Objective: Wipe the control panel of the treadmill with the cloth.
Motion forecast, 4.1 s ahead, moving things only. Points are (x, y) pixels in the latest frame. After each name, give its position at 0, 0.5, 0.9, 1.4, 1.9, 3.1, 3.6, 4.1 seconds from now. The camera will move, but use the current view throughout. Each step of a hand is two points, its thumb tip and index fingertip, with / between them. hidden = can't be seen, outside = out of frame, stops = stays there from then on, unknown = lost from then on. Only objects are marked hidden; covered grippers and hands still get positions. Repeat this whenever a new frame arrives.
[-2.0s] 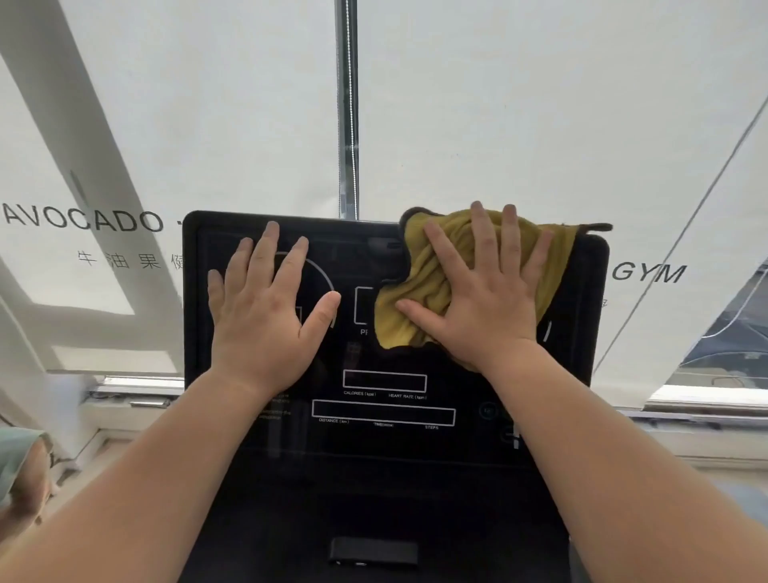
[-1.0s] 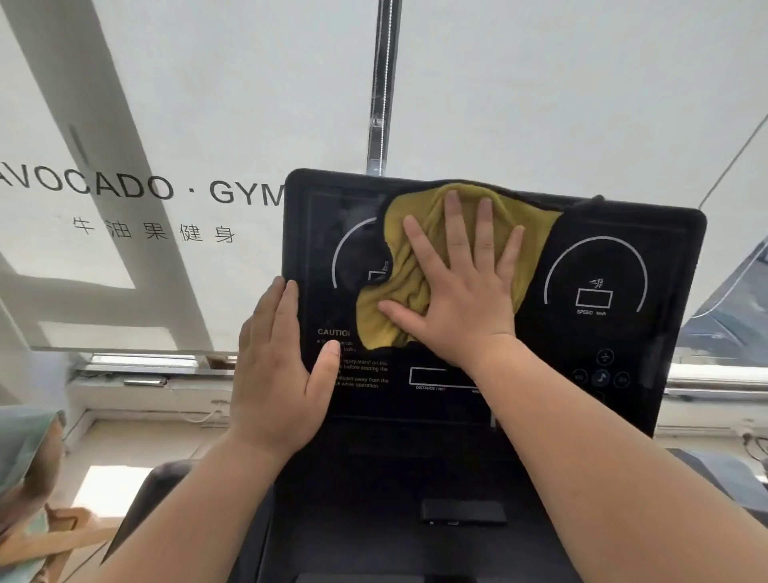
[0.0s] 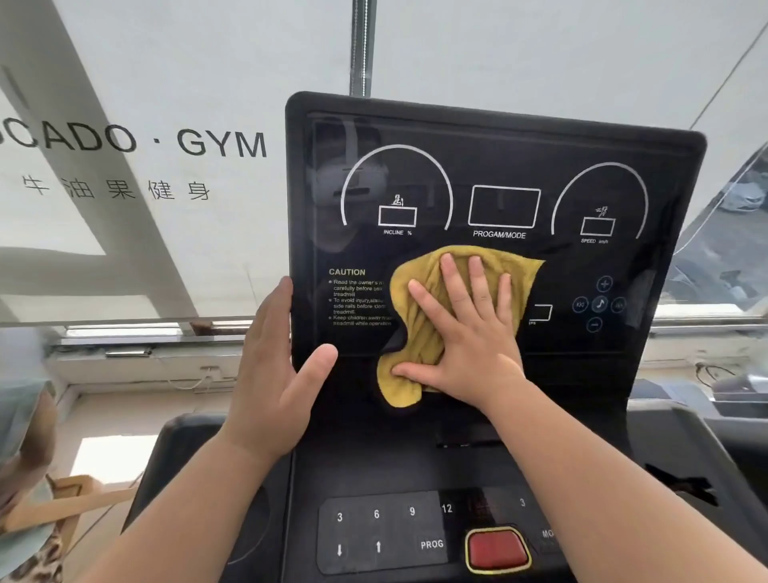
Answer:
yellow and gray cloth: (450, 313) (363, 348) (424, 383) (430, 416) (524, 418) (470, 423) (569, 411) (595, 436)
left hand: (326, 341)/(299, 274) (322, 386)/(302, 321) (365, 412)/(312, 354) (390, 443)/(350, 383) (410, 450)/(365, 390) (398, 463)/(383, 396) (433, 471)/(408, 397) (515, 469)/(488, 402)
right hand: (397, 366)/(414, 278) (304, 392)/(315, 319) (399, 419)/(387, 364) (379, 445)/(380, 382) (496, 426)/(516, 383) (435, 441)/(443, 384) (526, 409)/(556, 360) (563, 443)/(578, 384)

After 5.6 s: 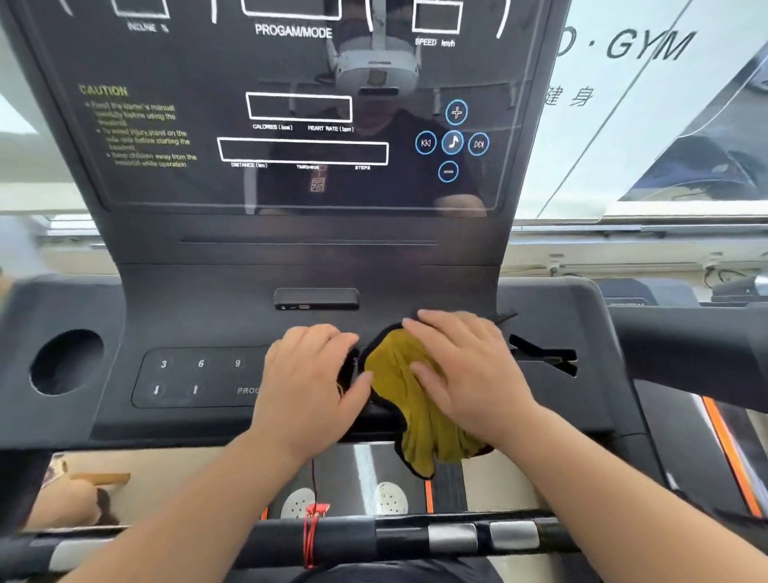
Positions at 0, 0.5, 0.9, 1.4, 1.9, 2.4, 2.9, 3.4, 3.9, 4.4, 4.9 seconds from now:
yellow and gray cloth: (426, 391) (432, 389) (456, 215) (428, 375) (457, 345) (469, 369) (400, 378) (359, 367) (298, 383) (194, 387) (172, 352)
left hand: (366, 373)/(349, 345) (381, 312)/(368, 323) (384, 169)/(364, 180) (367, 433)/(357, 431) (330, 377)/(317, 366) (280, 376)/(265, 358) (213, 373)/(201, 350) (141, 372)/(143, 342) (98, 377)/(120, 350) (29, 356)/(77, 323) (22, 322)/(67, 298)
right hand: (412, 363)/(409, 322) (464, 312)/(474, 318) (544, 180)/(536, 161) (399, 375)/(408, 339) (406, 353)/(453, 289) (414, 390)/(437, 323) (342, 399)/(355, 349) (286, 361)/(353, 328) (242, 394)/(291, 332) (142, 443)/(145, 372) (120, 384)/(119, 317)

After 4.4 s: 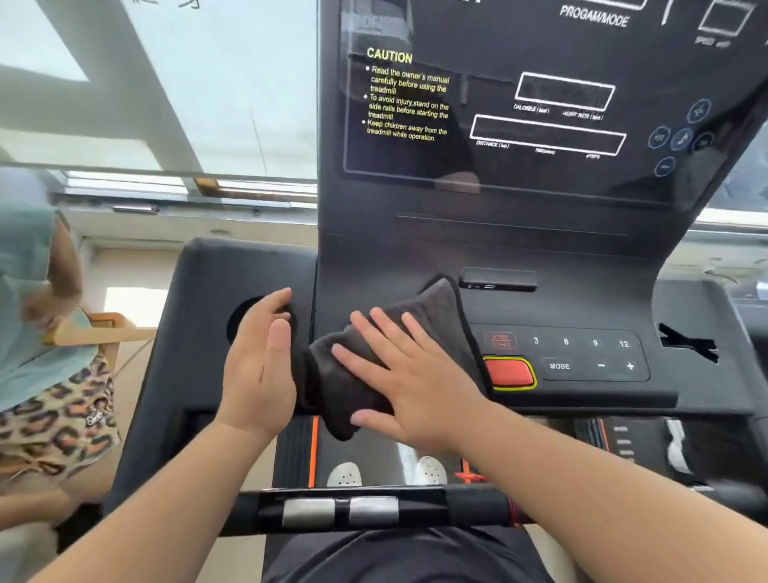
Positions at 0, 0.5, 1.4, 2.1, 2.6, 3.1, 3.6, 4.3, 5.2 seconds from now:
yellow and gray cloth: (396, 358) (380, 324) (410, 183) (386, 64) outside (415, 152) outside (516, 37) (620, 5)
left hand: (275, 320)/(288, 290) (269, 285)/(281, 265) (310, 141)/(315, 109) (231, 48)/(246, 36) (268, 60)/(284, 50) (292, 73)/(295, 59) (349, 103)/(321, 81) (407, 142)/(362, 85) (482, 221)/(455, 157)
right hand: (354, 410)/(342, 342) (329, 352)/(326, 286) (374, 245)/(358, 143) (346, 147)/(323, 31) outside (372, 210)/(350, 136) outside (442, 92)/outside (531, 76)/outside

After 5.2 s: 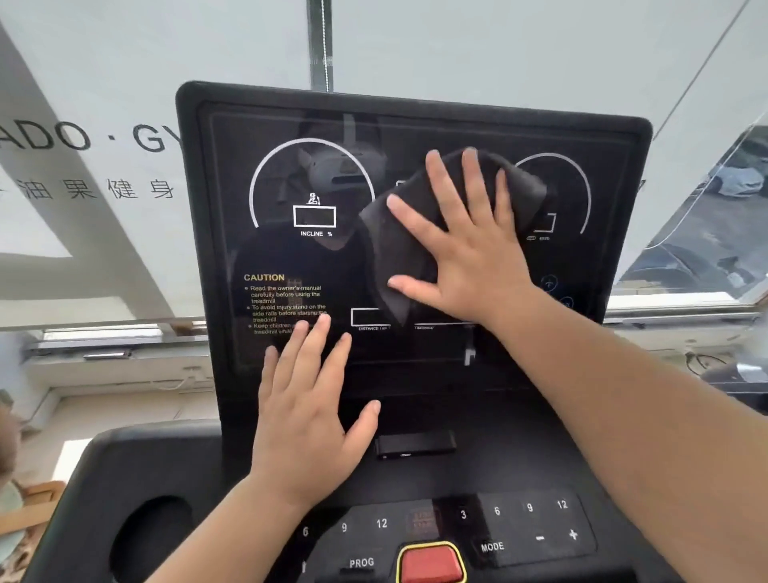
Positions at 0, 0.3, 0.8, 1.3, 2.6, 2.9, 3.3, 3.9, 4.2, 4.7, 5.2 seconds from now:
yellow and gray cloth: (446, 222) (478, 207) (506, 291) (557, 238) (579, 287) (556, 296) (554, 396) (475, 396) (552, 403) (521, 343) (414, 361)
left hand: (368, 403)/(341, 341) (402, 420)/(369, 365) (452, 420)/(414, 360) (469, 407)/(422, 354) (483, 457)/(442, 396) (477, 460)/(441, 400) (472, 461)/(433, 402) (422, 484)/(390, 426) (431, 479)/(397, 409) (379, 475)/(347, 410) (321, 479)/(288, 409)
right hand: (393, 273)/(396, 193) (409, 245)/(434, 161) (466, 334)/(456, 268) (499, 287)/(518, 201) (534, 321)/(539, 258) (503, 334)/(525, 253) (514, 436)/(520, 367) (429, 425)/(418, 371) (512, 424)/(514, 369) (469, 367)/(472, 311) (367, 393)/(363, 333)

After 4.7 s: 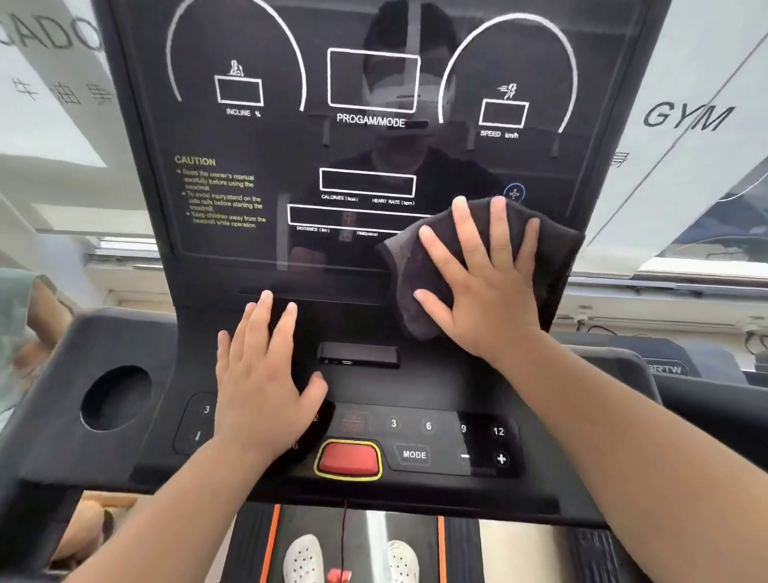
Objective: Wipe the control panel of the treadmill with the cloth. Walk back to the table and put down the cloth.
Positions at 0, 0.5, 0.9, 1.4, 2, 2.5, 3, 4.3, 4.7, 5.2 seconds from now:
yellow and gray cloth: (480, 264) (361, 271) (250, 286) (251, 410) (383, 444) (487, 471) (453, 487) outside hidden hidden
left hand: (316, 376)/(290, 312) (255, 369)/(232, 303) (183, 391)/(153, 329) (166, 411)/(170, 359) (283, 451)/(280, 410) (426, 454)/(395, 443) (377, 465)/(371, 479) outside unknown
right hand: (422, 286)/(431, 224) (311, 298)/(309, 236) (217, 322)/(201, 257) (171, 463)/(185, 388) (341, 454)/(359, 387) (448, 483)/(452, 417) (498, 471)/(520, 424) outside unknown

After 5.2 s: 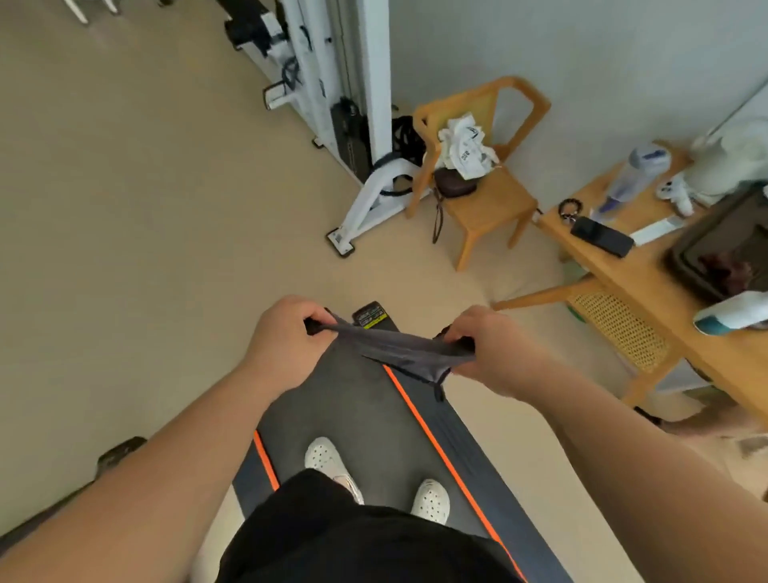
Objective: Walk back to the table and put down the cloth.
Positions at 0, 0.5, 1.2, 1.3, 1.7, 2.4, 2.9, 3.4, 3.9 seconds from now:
yellow and gray cloth: (396, 351) (228, 250) (194, 125) (198, 118) (237, 130) (360, 90) (468, 88) (537, 132) (593, 226)
left hand: (328, 333)/(335, 328) (160, 254)/(163, 252) (150, 130)/(151, 130) (158, 122)/(160, 119) (212, 129)/(215, 124) (362, 82)/(368, 82) (468, 82)/(476, 81) (546, 113)/(554, 120) (589, 204)/(592, 212)
right hand: (454, 363)/(446, 347) (296, 234)/(286, 231) (242, 99)/(240, 99) (245, 95)/(243, 96) (263, 121)/(260, 122) (367, 83)/(365, 84) (484, 87)/(495, 86) (555, 136)/(552, 137) (619, 223)/(614, 225)

